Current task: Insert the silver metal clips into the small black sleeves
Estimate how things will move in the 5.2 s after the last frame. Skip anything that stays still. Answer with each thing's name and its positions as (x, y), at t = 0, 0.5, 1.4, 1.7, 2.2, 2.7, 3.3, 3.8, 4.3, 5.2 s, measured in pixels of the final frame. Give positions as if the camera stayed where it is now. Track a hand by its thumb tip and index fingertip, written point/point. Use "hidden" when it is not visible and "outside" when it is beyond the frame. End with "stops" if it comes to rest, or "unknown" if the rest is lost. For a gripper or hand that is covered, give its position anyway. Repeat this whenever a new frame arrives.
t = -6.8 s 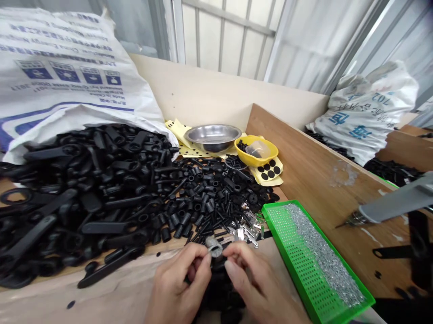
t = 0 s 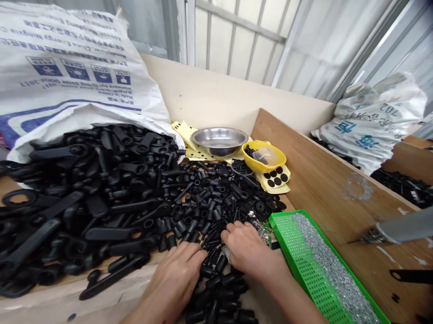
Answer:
small black sleeve: hidden hidden hidden hidden hidden hidden hidden (219, 226) (230, 249) (229, 261)
left hand: (194, 261)/(207, 262) (209, 245)/(213, 246) (215, 241)/(218, 248) (212, 241)/(216, 249) (214, 248)/(218, 253) (217, 240)/(221, 246) (212, 211)/(220, 214) (222, 223)/(217, 214) (233, 246)/(231, 244) (233, 262)/(235, 257)
right hand: (231, 244)/(225, 244) (231, 241)/(225, 238) (240, 241)/(228, 236) (241, 245)/(228, 241) (241, 247)/(227, 242) (243, 248)/(229, 247) (251, 241)/(244, 242) (246, 248)/(237, 251) (246, 258)/(238, 263) (240, 269)/(241, 282)

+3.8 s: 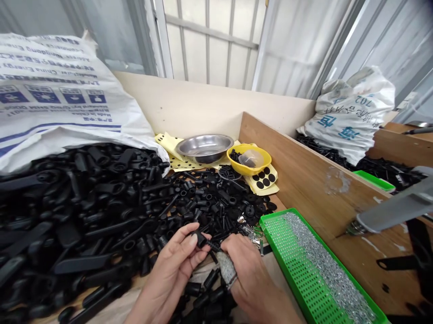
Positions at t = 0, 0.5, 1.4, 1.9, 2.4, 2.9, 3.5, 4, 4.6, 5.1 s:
small black sleeve: (201, 239) (214, 263) (212, 277) (213, 281) (213, 282) (215, 281) hidden hidden hidden hidden
left hand: (203, 236)/(200, 226) (213, 260)/(215, 257) (214, 278)/(218, 271) (210, 280)/(214, 273) (211, 285)/(220, 279) (213, 285)/(217, 279) (203, 296)/(210, 292) (202, 267)/(205, 258) (147, 268)/(163, 265) (183, 282)/(196, 268)
right hand: (231, 259)/(221, 264) (232, 270)/(223, 277) (224, 284)/(224, 299) (228, 292)/(222, 294) (224, 285)/(225, 304) (226, 293)/(218, 300) (228, 260)/(220, 260) (215, 251)/(213, 255) (224, 258)/(220, 270) (213, 274)/(206, 282)

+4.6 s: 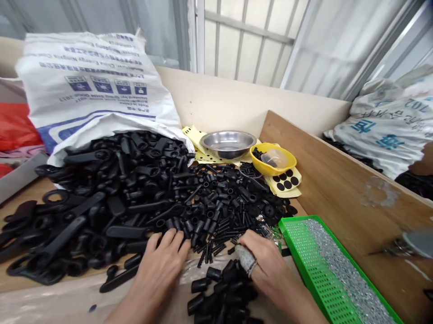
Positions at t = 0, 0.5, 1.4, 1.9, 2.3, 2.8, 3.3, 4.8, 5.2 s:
small black sleeve: hidden (212, 257) (237, 280) (239, 289) (243, 292) (248, 299) (248, 310) hidden hidden
left hand: (175, 246)/(187, 246) (211, 264)/(222, 254) (233, 284)/(247, 276) (237, 290)/(250, 286) (239, 296)/(253, 289) (241, 306)/(255, 295) (248, 307)/(260, 310) (200, 258)/(201, 250) (199, 256)/(205, 257)
right hand: (247, 250)/(244, 260) (239, 262)/(232, 268) (250, 288)/(249, 302) (254, 304)/(249, 308) (257, 314)/(257, 316) (258, 304)/(266, 318) outside outside/(272, 317) (224, 254)/(215, 251)

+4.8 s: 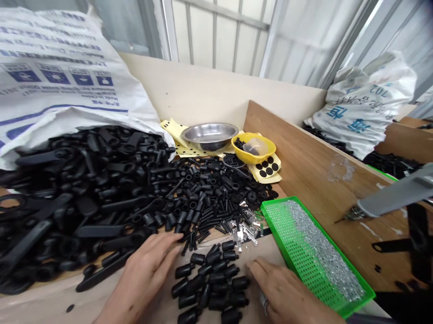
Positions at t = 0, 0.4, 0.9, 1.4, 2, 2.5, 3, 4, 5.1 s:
small black sleeve: hidden hidden hidden hidden (191, 225) (203, 242) (205, 244) (208, 251) (212, 254)
left hand: (180, 246)/(183, 240) (182, 245)/(188, 247) (189, 237)/(193, 236) (183, 221)/(188, 218) (193, 220)/(194, 217) (203, 242)/(206, 238) (203, 242)/(205, 238) (206, 256)/(216, 251) (211, 257)/(213, 250)
right hand: (274, 301)/(252, 288) (206, 240)/(198, 239) (204, 231)/(195, 237) (220, 229)/(206, 226) (218, 237)/(203, 235) (214, 247)/(208, 257) (216, 248)/(213, 256) (219, 254)/(221, 272) (225, 265)/(220, 273)

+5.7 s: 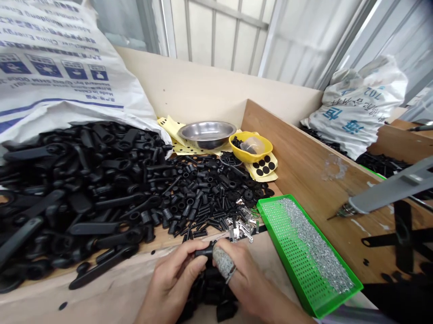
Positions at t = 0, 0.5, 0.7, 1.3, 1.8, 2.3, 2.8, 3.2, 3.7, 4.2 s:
left hand: (206, 258)/(211, 251) (203, 256)/(211, 249) (205, 253)/(214, 248) (199, 275)/(206, 275) (182, 239)/(188, 239) (180, 228)/(192, 222) (187, 215)/(194, 212) (187, 192)/(194, 190) (184, 204)/(197, 199) (192, 215)/(195, 215)
right hand: (217, 259)/(221, 272) (220, 261)/(220, 269) (222, 253)/(225, 268) (223, 238)/(208, 236) (197, 231)/(193, 232) (203, 233)/(193, 229) (211, 217)/(200, 217) (217, 212)/(207, 213) (207, 209)/(203, 215) (217, 219)/(204, 216)

